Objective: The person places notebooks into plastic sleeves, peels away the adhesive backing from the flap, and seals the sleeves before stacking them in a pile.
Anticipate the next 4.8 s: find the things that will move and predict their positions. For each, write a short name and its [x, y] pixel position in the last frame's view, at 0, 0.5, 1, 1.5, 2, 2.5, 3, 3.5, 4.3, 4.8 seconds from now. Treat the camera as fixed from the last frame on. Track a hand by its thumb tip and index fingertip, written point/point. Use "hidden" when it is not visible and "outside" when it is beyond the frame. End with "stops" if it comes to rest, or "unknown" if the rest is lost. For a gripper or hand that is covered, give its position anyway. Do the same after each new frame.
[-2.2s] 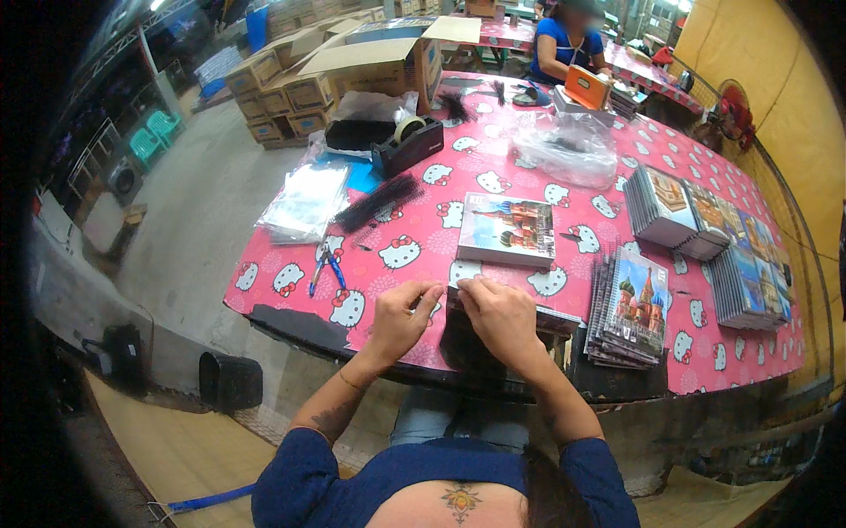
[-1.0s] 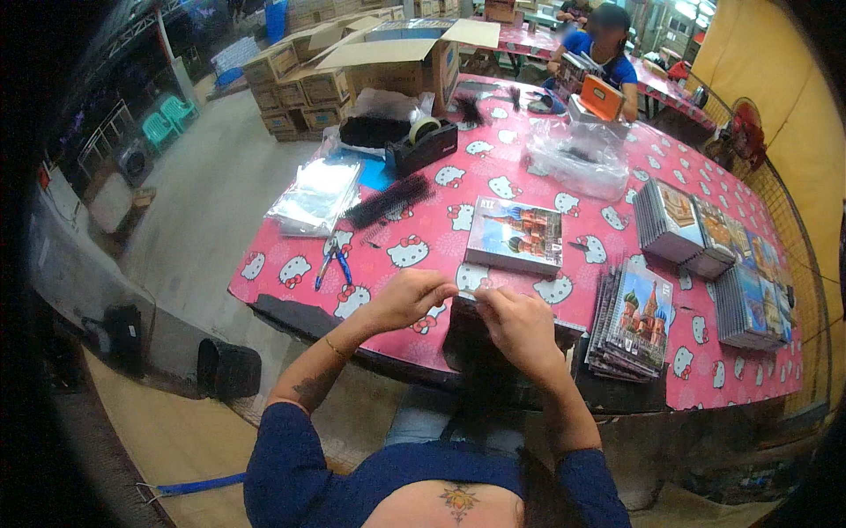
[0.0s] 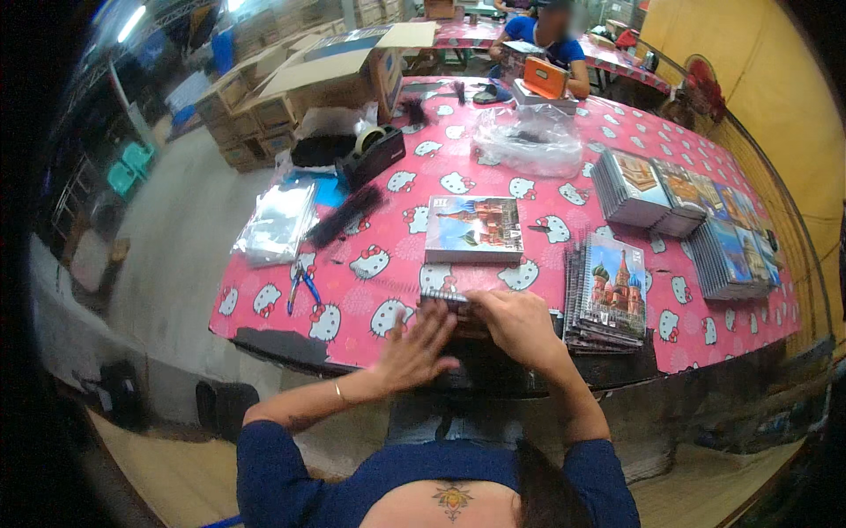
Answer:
notebook with cathedral cover: [476, 321] [481, 322] [488, 320] [465, 317] [439, 312] [429, 311] [430, 305] [641, 254] [616, 283] [616, 283]
black spiral binding coil: [410, 292] [415, 296] [449, 303] [445, 303] [444, 296] [434, 298] [434, 294] [698, 283] [648, 295] [648, 295]
left hand: [456, 358]/[446, 309] [467, 373]/[471, 322] [473, 379]/[487, 335] [483, 376]/[496, 334] [497, 362]/[508, 312] [507, 318]/[507, 309] [500, 322]/[504, 309] [525, 229]/[534, 210] [467, 241]/[470, 234] [465, 233]/[465, 228]
right hand: [478, 314]/[468, 296] [475, 316]/[471, 284] [504, 323]/[511, 305] [505, 327]/[506, 307] [500, 329]/[494, 314] [527, 326]/[522, 312] [522, 311]/[527, 307] [646, 300]/[673, 279] [512, 265]/[522, 242] [516, 259]/[523, 239]

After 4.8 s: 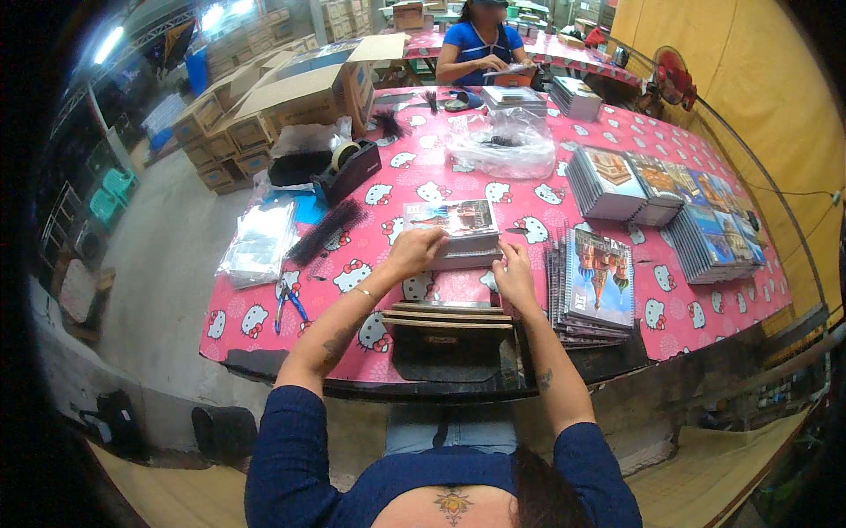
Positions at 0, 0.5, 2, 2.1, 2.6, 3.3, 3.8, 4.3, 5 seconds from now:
notebook with cathedral cover: [452, 220] [451, 217] [456, 324] [452, 321] [491, 321] [495, 319] [438, 325] [457, 334] [473, 321]
black spiral binding coil: hidden hidden hidden [329, 217] [371, 297] [357, 295] [364, 299] [382, 310] [414, 301]
left hand: [445, 241]/[444, 236] [449, 243]/[448, 237] [335, 235]/[331, 228] [340, 226]/[339, 221] [385, 316]/[386, 302] [403, 314]/[401, 298] [445, 365]/[416, 321] [448, 380]/[437, 330] [459, 371]/[461, 321]
right hand: [497, 262]/[502, 242] [503, 250]/[499, 229] [493, 323]/[521, 280] [476, 327]/[503, 278] [409, 306]/[412, 299] [414, 313]/[414, 301] [435, 310]/[430, 299] [464, 318]/[456, 302] [495, 327]/[496, 308]

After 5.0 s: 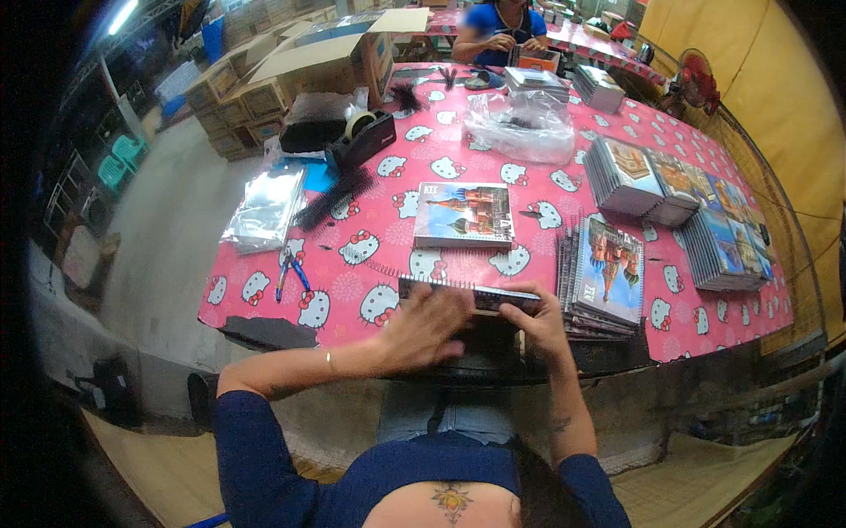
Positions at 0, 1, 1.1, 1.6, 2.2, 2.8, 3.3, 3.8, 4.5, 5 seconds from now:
notebook with cathedral cover: [478, 302] [434, 298] [466, 304] [408, 290] [409, 294] [573, 267] [609, 270] stops
notebook with cathedral cover: [464, 213] [464, 213] [464, 213] [464, 213] [464, 213] [464, 213] [464, 213] [464, 203] [461, 199] [498, 216]
black spiral binding coil: [420, 277] [427, 283] [464, 292] [410, 278] [409, 279] [590, 252] [579, 257] stops
left hand: [460, 353]/[467, 301] [471, 370]/[483, 318] [478, 303]/[467, 244] [487, 317]/[488, 279] [490, 309]/[488, 296] [464, 185]/[472, 177] [456, 235]/[463, 222] [455, 230]/[456, 221] [454, 218]/[453, 213] [472, 196]/[486, 180]
right hand: [501, 310]/[503, 291] [484, 315]/[480, 297] [484, 318]/[479, 301] [483, 317]/[483, 294] [509, 307]/[510, 301] [616, 305]/[622, 275] [534, 273]/[545, 247] [511, 244]/[515, 225] [510, 242]/[514, 222] [523, 241]/[539, 209]

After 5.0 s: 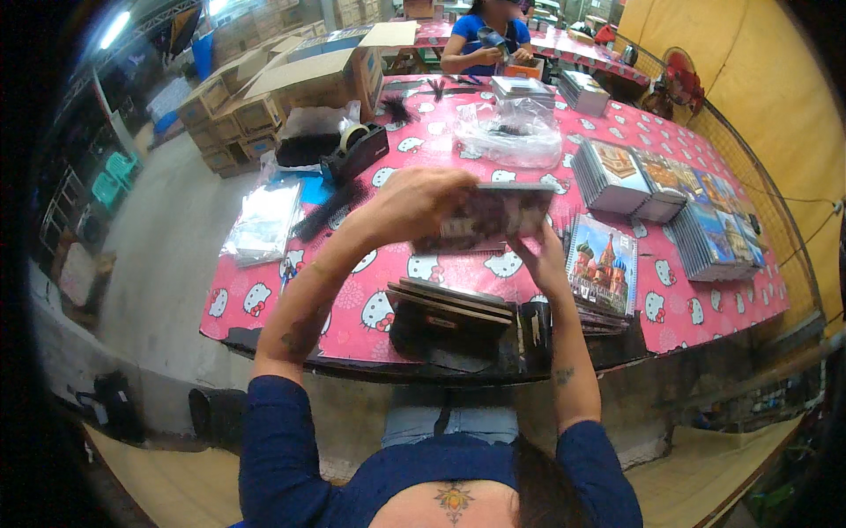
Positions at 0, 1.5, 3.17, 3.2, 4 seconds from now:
notebook with cathedral cover: [486, 218] [461, 308] [520, 309] [452, 316] [468, 304]
black spiral binding coil: hidden [354, 208] [357, 294] [356, 300] [401, 281]
left hand: [461, 199]/[473, 184] [352, 219]/[347, 216] [436, 313]/[409, 268] [435, 306]/[409, 261] [456, 346]/[452, 295]
right hand: [513, 241]/[526, 209] [501, 301]/[544, 267] [449, 297]/[438, 282] [452, 298]/[438, 281] [473, 302]/[464, 278]

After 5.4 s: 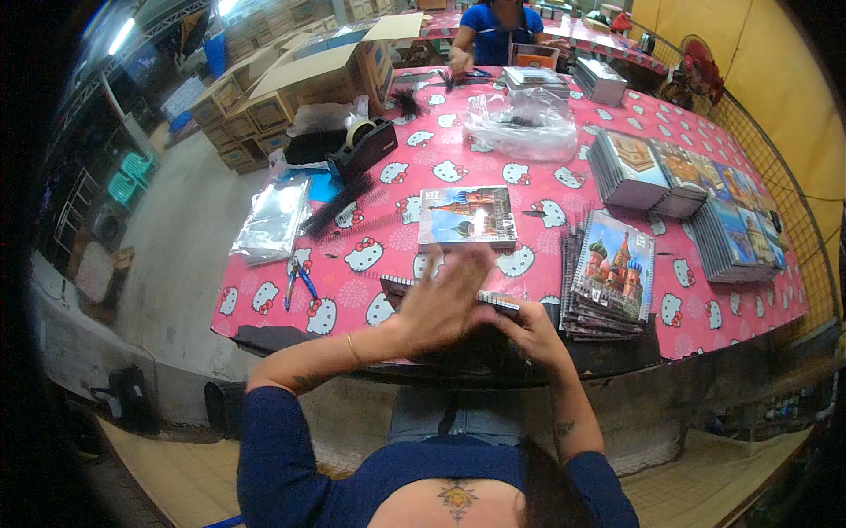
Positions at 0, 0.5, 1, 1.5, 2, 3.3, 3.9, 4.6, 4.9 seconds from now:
notebook with cathedral cover: [482, 310] [415, 300] [412, 301] [632, 252] [609, 273] stops
notebook with cathedral cover: [467, 215] [467, 215] [467, 215] [467, 215] [471, 207] [517, 276] [472, 311] [446, 306] [508, 308]
black spiral binding coil: [412, 281] [418, 285] [414, 289] [673, 267] [645, 288] stops
black spiral binding coil: hidden hidden hidden hidden hidden hidden hidden [372, 201] [381, 281]
left hand: [489, 318]/[483, 262] [502, 312]/[503, 288] [480, 319]/[497, 299] [484, 229]/[492, 211] [457, 233]/[462, 225] [474, 260]/[501, 238] [434, 309]/[428, 263] [385, 192]/[385, 189] [402, 296]/[403, 281]
right hand: [493, 320]/[485, 306] [519, 316]/[515, 297] [509, 307]/[517, 293] [662, 258]/[671, 242] [513, 256]/[524, 235] [543, 304]/[541, 284] [491, 330]/[509, 290] [450, 321]/[451, 293] [429, 291]/[431, 283]

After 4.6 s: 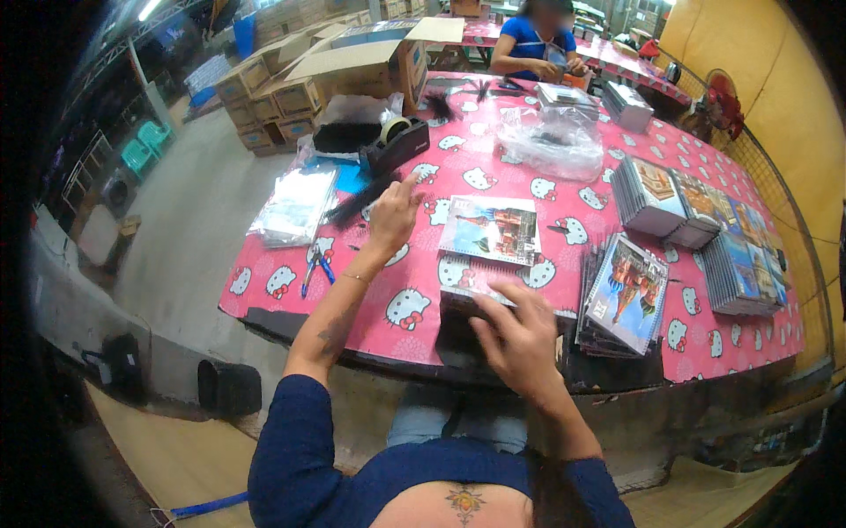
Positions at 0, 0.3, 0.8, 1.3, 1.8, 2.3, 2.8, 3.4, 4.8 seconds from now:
notebook with cathedral cover: [476, 309] [530, 324] [526, 328] [536, 330] [554, 328] [491, 318] [496, 312] [512, 310] [458, 289]
black spiral binding coil: [403, 198] [410, 278] [407, 281] [391, 264] [389, 259] [416, 277] [412, 280] [447, 280] [444, 281]
left hand: [418, 190]/[417, 188] [430, 295]/[432, 281] [432, 294]/[430, 286] [441, 297]/[444, 276] [458, 294]/[449, 259] [480, 322]/[462, 270] [479, 343]/[474, 289] [490, 354]/[495, 300] [517, 314]/[515, 268]
right hand: [478, 324]/[483, 297] [458, 293]/[460, 285] [456, 296]/[460, 290] [461, 296]/[462, 280] [480, 293]/[477, 287] [507, 309]/[501, 288] [500, 308]/[494, 288] [528, 327]/[537, 299] [513, 321]/[510, 300]

